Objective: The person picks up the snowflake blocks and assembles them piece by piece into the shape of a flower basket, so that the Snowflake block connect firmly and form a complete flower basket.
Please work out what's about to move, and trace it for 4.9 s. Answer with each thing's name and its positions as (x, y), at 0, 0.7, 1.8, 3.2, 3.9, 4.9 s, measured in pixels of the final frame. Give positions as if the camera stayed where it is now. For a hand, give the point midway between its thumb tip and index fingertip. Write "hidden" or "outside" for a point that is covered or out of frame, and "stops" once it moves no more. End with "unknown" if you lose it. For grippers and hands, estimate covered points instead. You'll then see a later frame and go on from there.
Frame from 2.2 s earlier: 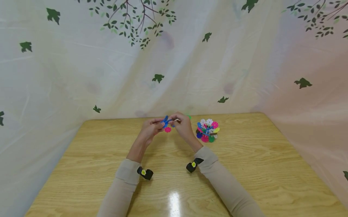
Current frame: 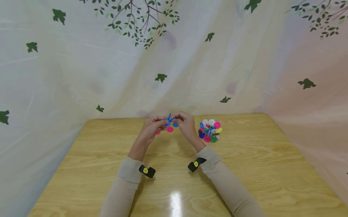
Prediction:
blue snowflake block assembly: (168, 121) (166, 121) (166, 123) (164, 127) (158, 124) (159, 127)
blue snowflake block: (172, 119) (170, 120) (174, 116) (170, 120) (161, 116) (162, 119)
left hand: (169, 121) (167, 121) (167, 120) (169, 120) (160, 117) (163, 118)
right hand: (173, 118) (168, 120) (175, 113) (169, 116) (169, 127) (173, 124)

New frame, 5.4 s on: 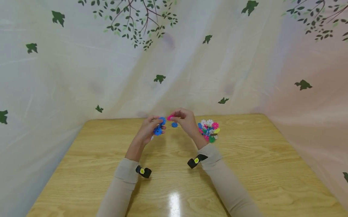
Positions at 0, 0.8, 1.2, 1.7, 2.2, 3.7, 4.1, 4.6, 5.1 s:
blue snowflake block: (163, 121) (166, 122) (165, 122) (164, 122) (156, 118) hidden hidden hidden hidden
pink snowflake block: (170, 118) (171, 118) (171, 118) (168, 118) (160, 115) (161, 117) (163, 119) stops
blue snowflake block: (175, 125) (175, 125) (175, 125) (175, 125) (175, 125) (174, 116) (172, 115) (171, 118) (171, 119)
left hand: (163, 119) (167, 121) (166, 121) (164, 119) (156, 116) (160, 116) (163, 118) (165, 119) (165, 120)

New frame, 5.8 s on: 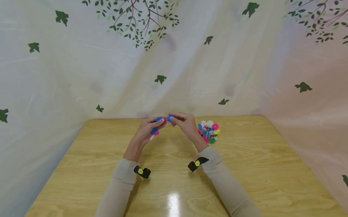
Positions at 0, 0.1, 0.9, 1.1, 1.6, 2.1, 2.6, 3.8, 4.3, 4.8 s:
blue snowflake block assembly: (156, 127) (155, 127) (156, 131) (157, 132) (151, 127) (147, 125) (151, 127) (155, 130) stops
pink snowflake block: (165, 120) (165, 119) (163, 123) (160, 122) (154, 119) (149, 117) (152, 119) (156, 122) stops
blue snowflake block: (171, 119) (170, 118) (167, 121) (167, 122) (157, 115) (150, 113) (154, 115) (160, 118) stops
pink snowflake block: (157, 133) (157, 133) (157, 133) (157, 133) (157, 133) (156, 132) (160, 135) (168, 115) stops
left hand: (164, 119) (165, 119) (166, 119) (167, 121) (156, 115) (149, 112) (153, 115) (160, 117) stops
right hand: (170, 116) (171, 116) (168, 118) (167, 119) (166, 121) (154, 132) (160, 136) (169, 115) stops

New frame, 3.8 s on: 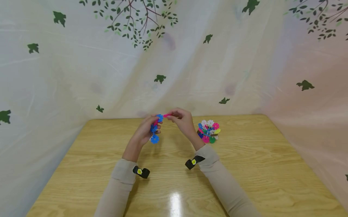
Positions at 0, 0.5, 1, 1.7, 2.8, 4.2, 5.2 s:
blue snowflake block assembly: (154, 130) (155, 131) (156, 131) (156, 132) (157, 131) (146, 128) (148, 129)
blue snowflake block: (160, 118) (160, 119) (161, 120) (162, 121) (163, 121) (150, 118) (151, 117)
pink snowflake block: (167, 115) (167, 116) (167, 117) (167, 119) (168, 119) (154, 114) (156, 115)
left hand: (160, 117) (160, 117) (161, 118) (161, 120) (162, 118) (152, 114) (154, 115)
right hand: (168, 115) (167, 115) (168, 116) (168, 118) (169, 118) (161, 143) (162, 144)

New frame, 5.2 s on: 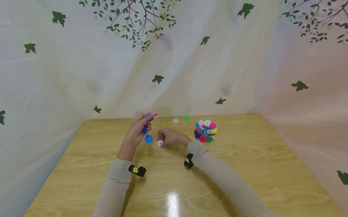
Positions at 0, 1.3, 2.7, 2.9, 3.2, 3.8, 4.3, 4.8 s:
blue snowflake block assembly: (146, 129) (155, 131) (153, 131) (152, 131) (151, 131) (150, 131) (149, 132) (146, 129)
blue snowflake block: (150, 118) (159, 119) (156, 118) (155, 117) (154, 118) (154, 118) (153, 119) (149, 120)
pink snowflake block: (154, 115) (165, 119) (163, 118) (162, 117) (162, 118) (162, 118) (160, 119) (154, 116)
white snowflake block: (160, 143) (171, 115) (168, 115) (167, 115) (167, 116) (166, 117) (164, 117) (156, 112)
left hand: (152, 115) (163, 117) (162, 116) (162, 116) (162, 116) (161, 117) (161, 117) (154, 113)
right hand: (160, 144) (172, 113) (169, 113) stops

